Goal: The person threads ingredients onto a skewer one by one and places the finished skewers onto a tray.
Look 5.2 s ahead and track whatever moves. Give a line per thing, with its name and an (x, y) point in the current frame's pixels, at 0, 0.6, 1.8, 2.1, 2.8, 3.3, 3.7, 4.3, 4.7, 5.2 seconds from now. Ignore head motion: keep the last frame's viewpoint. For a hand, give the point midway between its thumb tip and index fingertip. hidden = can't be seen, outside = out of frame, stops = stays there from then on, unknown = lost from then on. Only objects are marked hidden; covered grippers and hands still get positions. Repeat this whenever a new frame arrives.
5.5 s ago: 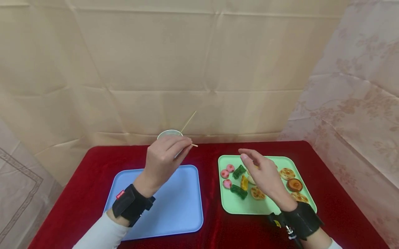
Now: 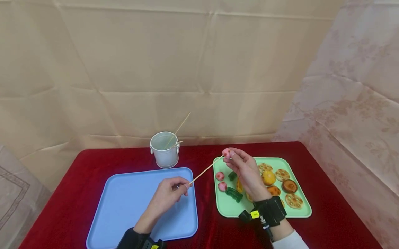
pink meatball: (227, 154) (228, 153) (217, 155) (212, 159) (204, 168) (203, 169) (200, 173) (193, 174) (190, 175) (189, 176)
left hand: (191, 186) (192, 186) (195, 182) (197, 181) (199, 182) (198, 182) (199, 182) (191, 182) (188, 183) (187, 185)
right hand: (230, 150) (231, 150) (219, 152) (214, 156) (206, 163) (203, 167) (203, 167) (220, 168) (219, 173) (220, 176)

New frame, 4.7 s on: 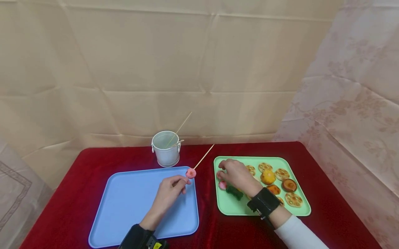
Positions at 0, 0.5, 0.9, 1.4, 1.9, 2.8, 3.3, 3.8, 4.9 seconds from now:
bamboo skewer: (188, 176) (187, 178) (186, 179) (185, 180) (186, 182) (188, 186) stops
pink meatball: (191, 173) (190, 174) (190, 176) (188, 177) (190, 178) (192, 182) stops
pink meatball: (219, 175) (219, 173) (221, 167) (219, 161) (221, 158) (222, 153) (219, 156) (210, 163) (201, 173)
left hand: (189, 182) (188, 183) (187, 185) (186, 186) (187, 186) (189, 190) stops
right hand: (219, 172) (220, 175) (219, 166) (218, 161) (220, 155) (224, 150) (220, 153) (210, 162) (200, 171)

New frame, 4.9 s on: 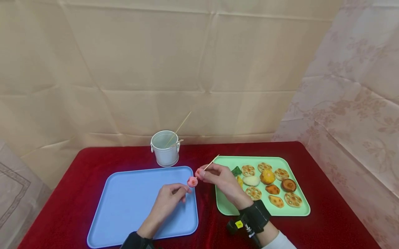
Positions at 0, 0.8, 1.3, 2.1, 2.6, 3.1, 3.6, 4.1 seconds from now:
pink meatball: (222, 185) (222, 185) (222, 185) (220, 184) (219, 176) (223, 162) (222, 156) (222, 155)
right hand: (200, 171) (215, 167) (219, 176) (222, 184) (218, 174) (223, 156) (223, 152) (223, 152)

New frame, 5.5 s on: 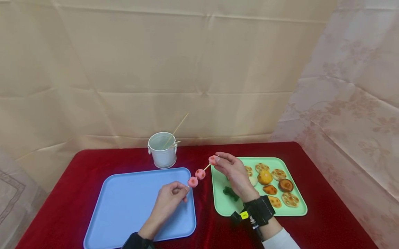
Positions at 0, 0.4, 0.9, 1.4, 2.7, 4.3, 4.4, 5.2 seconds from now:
bamboo skewer: (189, 187) (187, 187) (187, 187) (187, 187) (168, 193) (107, 210) stops
pink meatball: (193, 182) (191, 183) (191, 183) (192, 182) (171, 188) (109, 202) (110, 203) hidden
pink meatball: (200, 174) (199, 175) (198, 175) (199, 174) (178, 179) (112, 192) (112, 193) hidden
pink meatball: (213, 160) (212, 161) (210, 163) (205, 166) (183, 169) (114, 183) stops
left hand: (190, 190) (188, 190) (188, 191) (189, 191) (169, 198) (108, 211) (112, 201) unknown
right hand: (217, 156) (214, 158) (211, 160) (207, 164) (212, 162) stops

